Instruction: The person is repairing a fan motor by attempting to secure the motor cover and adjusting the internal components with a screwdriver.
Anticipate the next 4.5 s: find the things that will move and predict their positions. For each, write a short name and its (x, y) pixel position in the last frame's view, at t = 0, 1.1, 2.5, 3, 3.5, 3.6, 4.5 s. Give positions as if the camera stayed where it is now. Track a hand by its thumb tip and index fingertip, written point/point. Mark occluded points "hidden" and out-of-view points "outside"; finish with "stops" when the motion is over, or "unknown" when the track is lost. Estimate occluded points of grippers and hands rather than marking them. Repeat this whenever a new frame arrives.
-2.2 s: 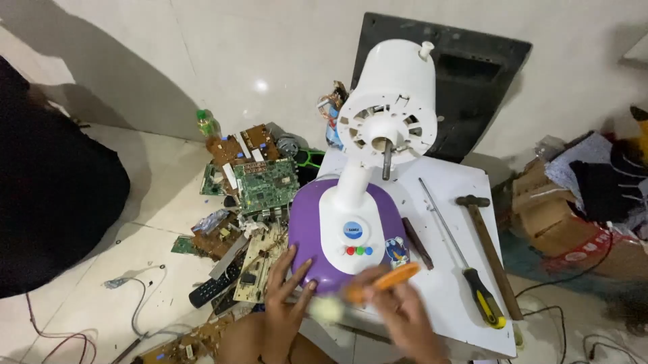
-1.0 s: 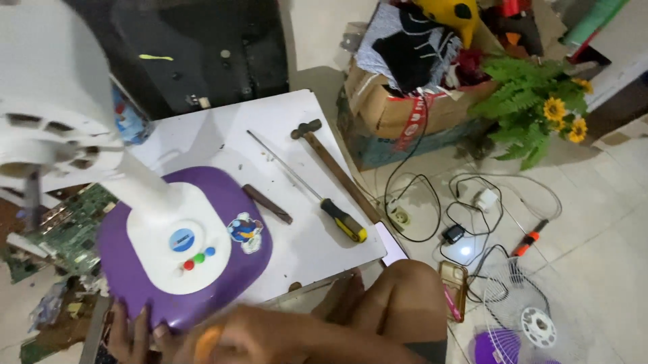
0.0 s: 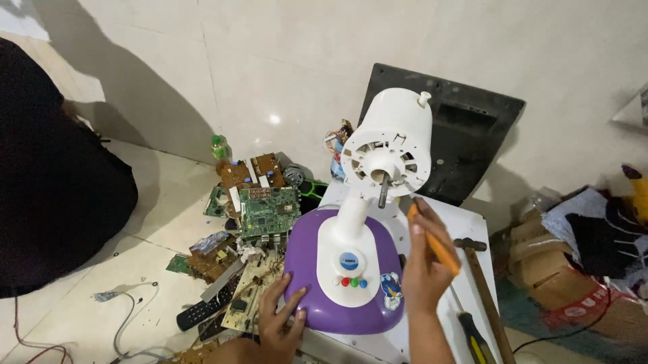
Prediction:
white and purple table fan: (355, 207) (353, 209) (361, 204) (362, 198) (367, 198) (366, 197) (367, 203)
orange-handled paintbrush: (430, 236) (365, 232) (453, 330) (438, 332) (496, 312) (515, 305) (458, 224)
black and yellow screwdriver: (464, 315) (464, 315) (464, 315) (464, 315) (464, 315) (464, 315) (437, 219)
left hand: (302, 310)/(304, 292) (301, 313)/(304, 293) (343, 250)/(331, 221) (371, 220)/(350, 197) (371, 222)/(357, 192) (371, 222)/(357, 193) (374, 227)/(351, 202)
right hand: (413, 227)/(410, 219) (363, 255)/(347, 242) (461, 317)/(445, 312) (439, 318)/(423, 312) (502, 306)/(493, 294) (501, 308)/(497, 293) (459, 234)/(466, 238)

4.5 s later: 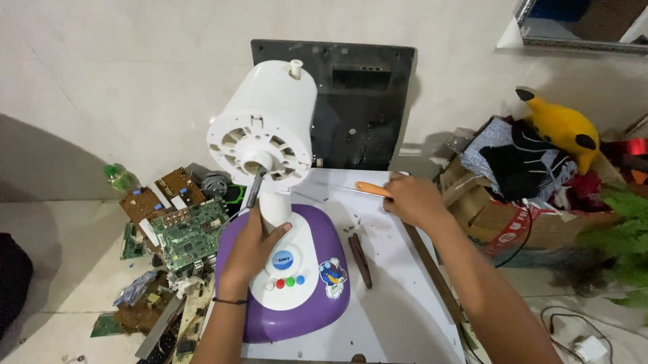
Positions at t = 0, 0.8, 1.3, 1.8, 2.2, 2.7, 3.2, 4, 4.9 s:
white and purple table fan: (274, 200) (271, 206) (267, 201) (233, 202) (208, 200) (213, 213) (245, 212) (253, 212) (261, 212)
orange-handled paintbrush: (383, 191) (350, 221) (347, 219) (368, 207) (368, 211) (379, 194) (362, 202) (355, 203) (388, 230)
left hand: (289, 223)/(264, 202) (285, 222)/(261, 200) (299, 201)/(256, 174) (267, 199)/(235, 177) (244, 205)/(216, 174) (248, 211)/(221, 188) (258, 207)/(236, 193) (272, 208)/(248, 198) (268, 209)/(248, 195)
right hand: (386, 201)/(394, 203) (346, 232)/(355, 233) (353, 226)/(351, 221) (375, 213)/(369, 205) (374, 219)/(370, 212) (378, 206)/(384, 193) (369, 206)/(365, 200) (355, 217)/(352, 215) (340, 230)/(335, 229)

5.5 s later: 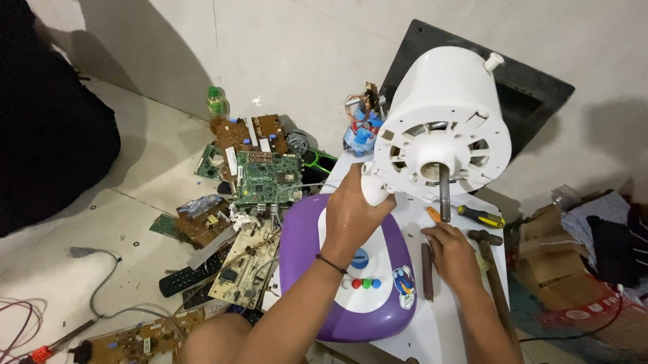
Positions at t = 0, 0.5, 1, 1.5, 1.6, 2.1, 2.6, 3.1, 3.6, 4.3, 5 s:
white and purple table fan: (380, 192) (386, 194) (394, 194) (394, 193) (394, 193) (393, 194) (392, 195) (391, 197) (397, 194) stops
left hand: (391, 194)/(368, 170) (415, 200)/(355, 139) (455, 193)/(383, 127) (459, 193)/(383, 125) (458, 194)/(383, 122) (460, 193)/(382, 125) (454, 190)/(377, 122) (450, 195)/(378, 123) (465, 194)/(381, 123) (466, 195)/(385, 125) (454, 197)/(375, 118)

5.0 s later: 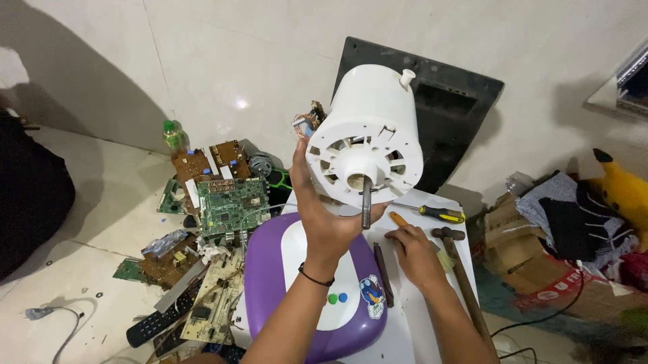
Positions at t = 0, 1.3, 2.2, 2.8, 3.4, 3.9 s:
white and purple table fan: (336, 207) (341, 209) (329, 202) (281, 208) (230, 255) (296, 238)
rusty metal chisel: (384, 274) (384, 274) (384, 274) (384, 274) (384, 274) (402, 280)
left hand: (391, 203)/(305, 141) (399, 195)/(315, 143) (363, 202)/(342, 179) (316, 210)/(301, 185) (240, 240)/(227, 220) (297, 222)/(290, 201)
right hand: (395, 243)/(388, 239) (395, 244)/(389, 240) (410, 241)/(406, 234) (429, 239)/(420, 234) (454, 232)/(447, 224) (426, 303)/(419, 277)

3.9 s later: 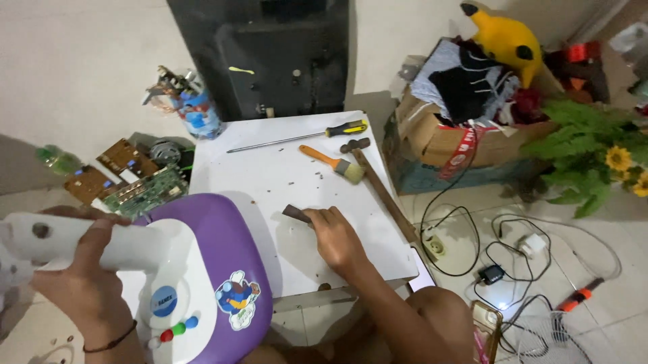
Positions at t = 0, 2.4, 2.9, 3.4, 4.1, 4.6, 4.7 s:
white and purple table fan: (111, 248) hidden (140, 226) (158, 219) (170, 221) (172, 207) (172, 206)
orange-handled paintbrush: (334, 164) (301, 170) (315, 171) (335, 157) (267, 177) (261, 175) (263, 172)
wooden-handled hammer: (383, 190) (344, 183) (360, 183) (342, 183) stops
rusty metal chisel: (304, 216) (300, 242) stops
right hand: (321, 231)/(305, 211) (320, 189)/(306, 169) (328, 179)/(331, 176) (345, 154)/(338, 154) (269, 194)/(269, 197) (258, 197)/(256, 194) (265, 196)/(263, 196)

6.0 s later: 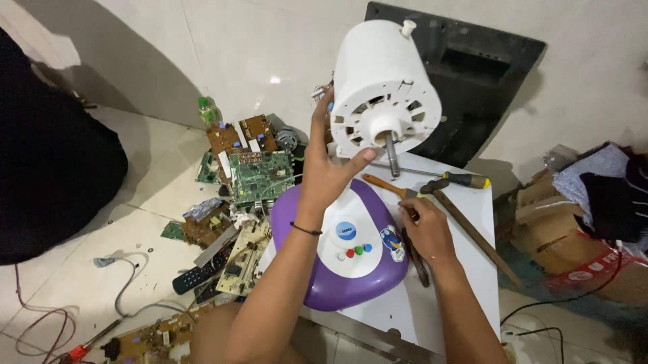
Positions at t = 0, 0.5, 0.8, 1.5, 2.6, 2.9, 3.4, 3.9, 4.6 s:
white and purple table fan: (356, 162) (354, 157) (357, 164) (344, 175) (357, 167) (351, 173) (341, 185) (333, 179) (335, 161)
left hand: (379, 149)/(332, 89) (380, 150)/(334, 94) (371, 173)/(328, 127) (359, 183)/(341, 165) (366, 180)/(343, 159) (370, 174)/(346, 155) (364, 168)/(339, 147) (353, 174)/(329, 151) (360, 178)/(334, 158)
right hand: (405, 211)/(401, 204) (405, 212)/(402, 202) (407, 211)/(407, 203) (423, 207)/(422, 196) (417, 207)/(417, 195) (414, 200)/(411, 189) (406, 199)/(403, 190) (398, 208)/(398, 202) (407, 204)/(405, 195)

